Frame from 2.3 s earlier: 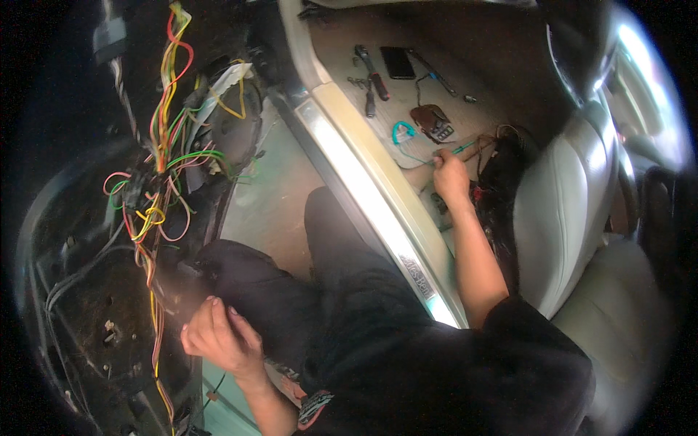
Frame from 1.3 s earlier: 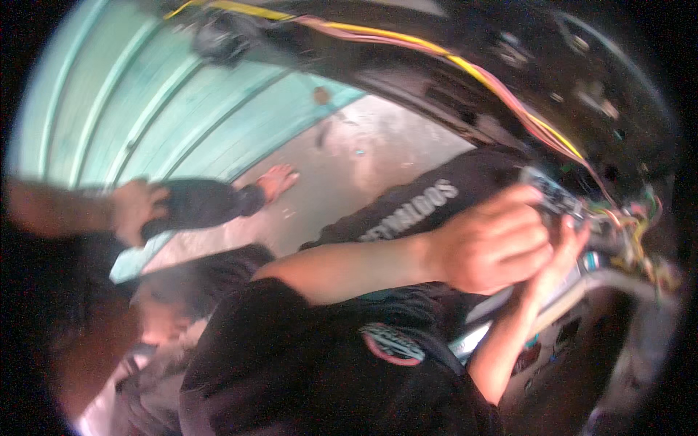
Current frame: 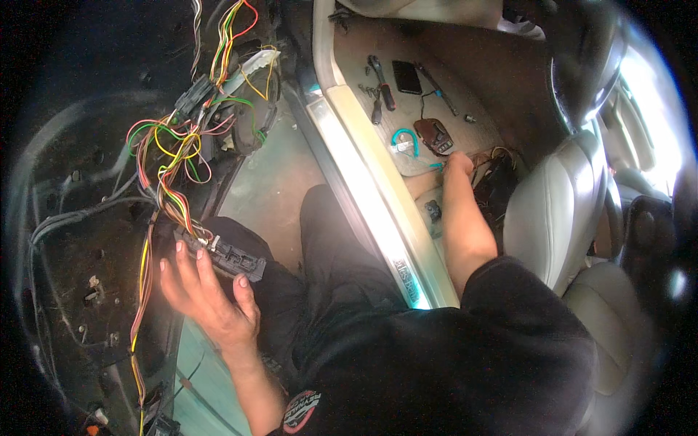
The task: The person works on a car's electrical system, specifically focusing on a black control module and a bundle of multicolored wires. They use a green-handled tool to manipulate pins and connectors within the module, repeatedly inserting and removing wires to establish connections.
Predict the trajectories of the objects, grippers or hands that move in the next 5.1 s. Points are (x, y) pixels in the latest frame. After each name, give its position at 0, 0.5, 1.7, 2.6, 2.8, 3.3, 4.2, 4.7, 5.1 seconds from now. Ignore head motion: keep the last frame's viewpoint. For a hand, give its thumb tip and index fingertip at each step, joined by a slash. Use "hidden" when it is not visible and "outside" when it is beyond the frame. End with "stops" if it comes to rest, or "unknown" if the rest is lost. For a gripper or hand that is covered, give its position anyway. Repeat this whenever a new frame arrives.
black control module: (224, 255) (221, 248) (226, 247) (237, 253) (239, 251) (249, 252) stops
green-handled pick tool: (438, 166) (416, 150) hidden (190, 291) (184, 288) (182, 280) (189, 304) (190, 308) (229, 315)
bundle of multicolored wires: (174, 158) (174, 158) (165, 184) (162, 192) (165, 192) (168, 192) (166, 200) (162, 202) (159, 205)
left hand: (235, 273)/(198, 248) (411, 153)/(392, 143) (196, 307)/(196, 278) (212, 306)/(216, 267) (214, 301)/(217, 260) (221, 299)/(225, 265) (237, 303)/(232, 280) (234, 306)/(229, 272) (248, 306)/(231, 280)
right hand: (451, 156)/(457, 157) (417, 161)/(423, 132) (243, 278)/(227, 230) (258, 257)/(226, 237) (257, 254)/(225, 236) (261, 259)/(226, 239) (255, 251)/(232, 233) (249, 253)/(228, 228) (247, 256)/(233, 242)

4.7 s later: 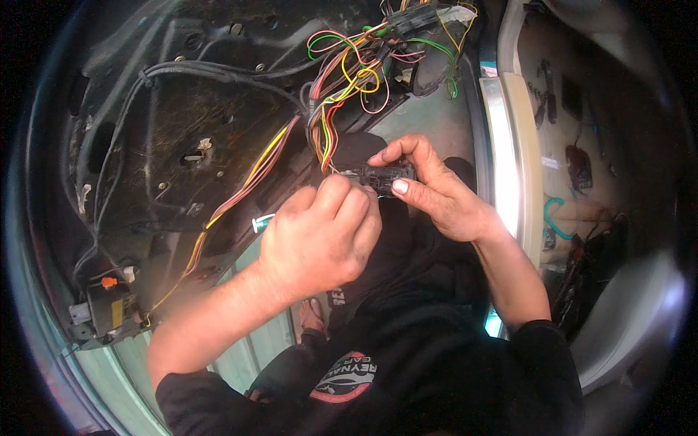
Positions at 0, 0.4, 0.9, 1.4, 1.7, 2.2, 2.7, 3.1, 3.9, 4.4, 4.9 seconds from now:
black control module: (373, 180) (372, 182) (369, 171) (376, 169) (372, 171) (370, 169) (372, 168) (383, 165) (369, 158) (382, 162) (379, 156)
green-handled pick tool: (305, 210) (341, 237) (349, 222) (303, 208) (288, 204) (283, 203) (309, 224) (329, 227) (293, 211) (291, 203) (301, 209)
bundle of multicolored wires: (338, 93) (341, 91) (341, 89) (349, 86) (354, 90) (354, 93) (356, 96) (361, 92) (389, 89) (386, 90) (379, 87)
left hand: (352, 230)/(368, 196) (365, 237)/(365, 204) (367, 230)/(369, 193) (317, 220)/(328, 188) (308, 218)/(313, 191) (311, 218)/(315, 195) (338, 223)/(336, 197) (351, 228)/(342, 194) (309, 221)/(307, 191) (318, 207)/(320, 176) (328, 202)/(323, 180)
right hand: (395, 187)/(383, 153) (394, 189)/(384, 169) (400, 172)/(390, 153) (414, 159)/(396, 143) (423, 151)/(402, 142) (419, 143)/(399, 140) (419, 147)/(401, 142) (398, 169)/(409, 130) (407, 143)/(411, 130) (403, 141)/(407, 131) (398, 138)/(401, 126)

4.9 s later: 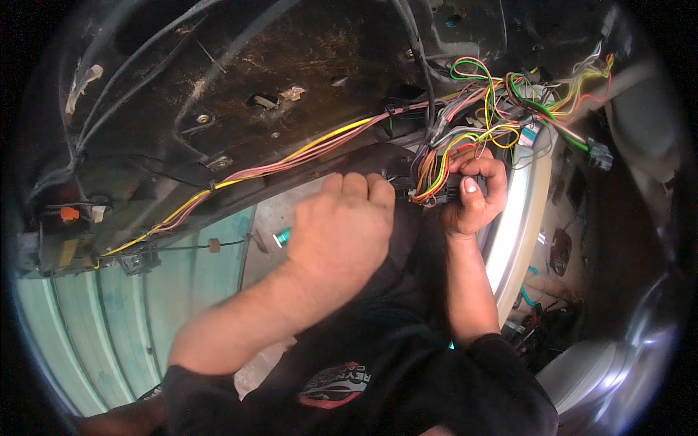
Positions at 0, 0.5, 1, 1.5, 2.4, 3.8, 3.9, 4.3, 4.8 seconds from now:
black control module: (436, 187) (440, 185) (432, 188) (436, 196) (396, 185) (399, 184) (400, 182) (403, 187) (409, 189)
green-handled pick tool: (336, 207) (332, 182) (349, 185) (402, 220) (367, 219) (365, 222) (378, 213) (382, 210) (384, 206)
bundle of multicolored wires: (467, 125) (464, 126) (456, 120) (448, 113) (406, 95) (443, 107) (444, 106) (448, 106) (456, 111)
left hand: (369, 212)/(372, 186) (362, 207)/(379, 171) (333, 210)/(351, 180) (371, 250)/(419, 202) (341, 249)/(366, 213) (352, 241)/(365, 211) (353, 254)/(369, 214) (347, 249)/(371, 207) (355, 229)/(372, 201)
right hand: (466, 182)/(466, 169) (463, 179)/(459, 158) (442, 202)/(471, 179) (426, 207)/(465, 203) (391, 223)/(416, 152) (382, 212)/(433, 148) (382, 210)/(435, 150) (381, 213)/(435, 152) (386, 217)/(439, 154)

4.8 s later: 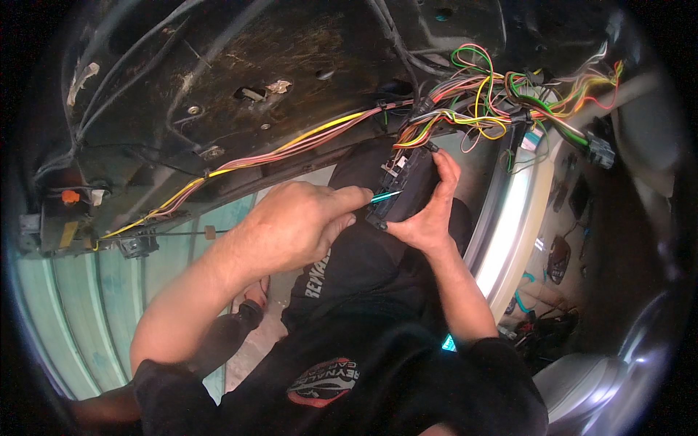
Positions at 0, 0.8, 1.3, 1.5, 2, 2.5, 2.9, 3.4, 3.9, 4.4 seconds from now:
black control module: (404, 185) (402, 173) (407, 190) (408, 190) (407, 190) (406, 190) (408, 190) (402, 192) (413, 201) (414, 202)
green-handled pick tool: (374, 201) (375, 192) (372, 214) (370, 217) (368, 208) (377, 199) (390, 191) (386, 191) (387, 242) (386, 229)
bundle of multicolored wires: (455, 109) (453, 105) (460, 115) (459, 114) (464, 114) (464, 115) (463, 115) (454, 115) (485, 122) (481, 121)
left hand: (344, 222)/(363, 195) (354, 223)/(366, 191) (346, 243)/(368, 205) (347, 249)/(369, 209) (337, 240)/(366, 199) (335, 232)/(362, 192) (341, 222)/(370, 193) (343, 210)/(356, 193) (356, 282)/(376, 234) (361, 273)/(375, 232)
right hand: (380, 213)/(434, 152) (378, 198)/(438, 143) (374, 210)/(445, 167) (373, 212)/(445, 169) (373, 209)/(443, 167) (375, 212)/(438, 164) (375, 209)/(434, 163) (378, 213)/(431, 158) (375, 229)/(455, 167) (377, 233)/(453, 168)

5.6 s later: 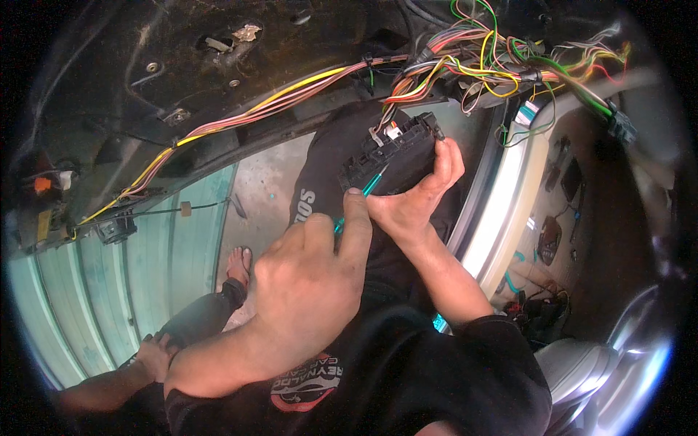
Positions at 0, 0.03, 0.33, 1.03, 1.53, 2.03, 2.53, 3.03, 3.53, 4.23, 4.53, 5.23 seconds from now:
black control module: (393, 156) (393, 156) (390, 155) (397, 159) (407, 172) (408, 169) (403, 161) (400, 159) (400, 160) (397, 155) (394, 157) (395, 163)
green-handled pick tool: (360, 198) (360, 198) (358, 195) (363, 180) (371, 196) (381, 185) (376, 169) (358, 195) (355, 191) (352, 190) (349, 192) (356, 190)
bundle of multicolored wires: (453, 63) (453, 64) (452, 61) (458, 76) (483, 90) (483, 91) (467, 86) (468, 73) (471, 73) (463, 70) (456, 70) (460, 80)
left hand: (339, 244)/(349, 199) (340, 243)/(349, 199) (340, 241)/(345, 198) (323, 200)/(346, 167) (336, 239)/(357, 199) (350, 244)/(361, 203) (333, 217)/(354, 174) (330, 247)/(347, 194) (322, 239)/(345, 190) (317, 238)/(341, 188) (316, 232)/(335, 192) (309, 229)/(338, 191)
right hand: (352, 175)/(442, 137) (352, 175)/(442, 138) (353, 174)/(440, 136) (356, 183)/(439, 135) (363, 200)/(453, 145) (359, 202)/(449, 143) (363, 196)/(436, 132) (365, 188)/(442, 134) (364, 188)/(441, 135) (361, 185)/(437, 131) (359, 185)/(437, 130) (366, 190)/(433, 131)

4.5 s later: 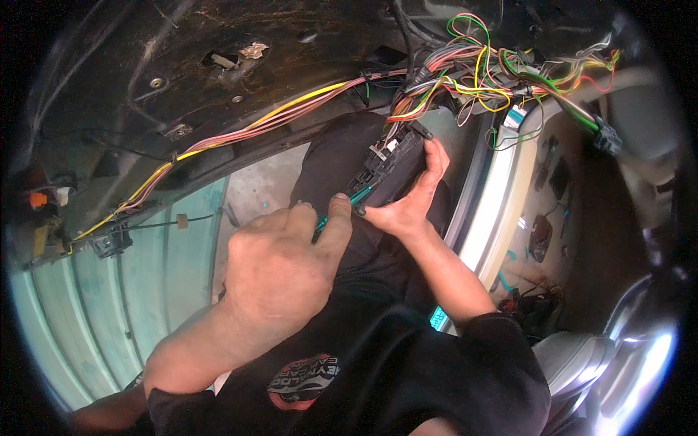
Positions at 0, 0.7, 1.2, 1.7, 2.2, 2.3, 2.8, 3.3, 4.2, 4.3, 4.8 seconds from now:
black control module: (389, 167) (391, 172) (398, 176) (433, 198) (449, 205) (447, 204) (446, 203) (442, 201) (443, 193) stops
green-handled pick tool: (350, 204) (357, 201) (366, 207) (381, 212) (412, 193) (416, 195) (422, 193) (419, 194) (412, 197) (413, 196) (403, 197)
bundle of multicolored wires: (449, 81) (453, 90) (465, 93) (467, 88) (450, 90) (446, 87) (442, 84) (439, 96) (443, 95) (446, 99) (446, 107)
left hand: (319, 243)/(337, 204) (312, 240)/(339, 202) (323, 244)/(351, 205) (341, 247)/(368, 210) (365, 196)/(403, 182) (370, 196)/(409, 184) (376, 195)/(418, 182) (363, 189)/(402, 177) (373, 217)/(400, 191) (372, 218)/(401, 190) (364, 213)/(394, 186)
right hand: (356, 194)/(432, 140) (362, 198)/(428, 141) (362, 203)/(435, 142) (433, 257)/(423, 156) (503, 232)/(447, 173) (505, 231)/(451, 174) (494, 219)/(460, 171) (487, 210)/(452, 188) (481, 193)/(461, 167) (479, 194)/(460, 169) (474, 213)/(461, 179)

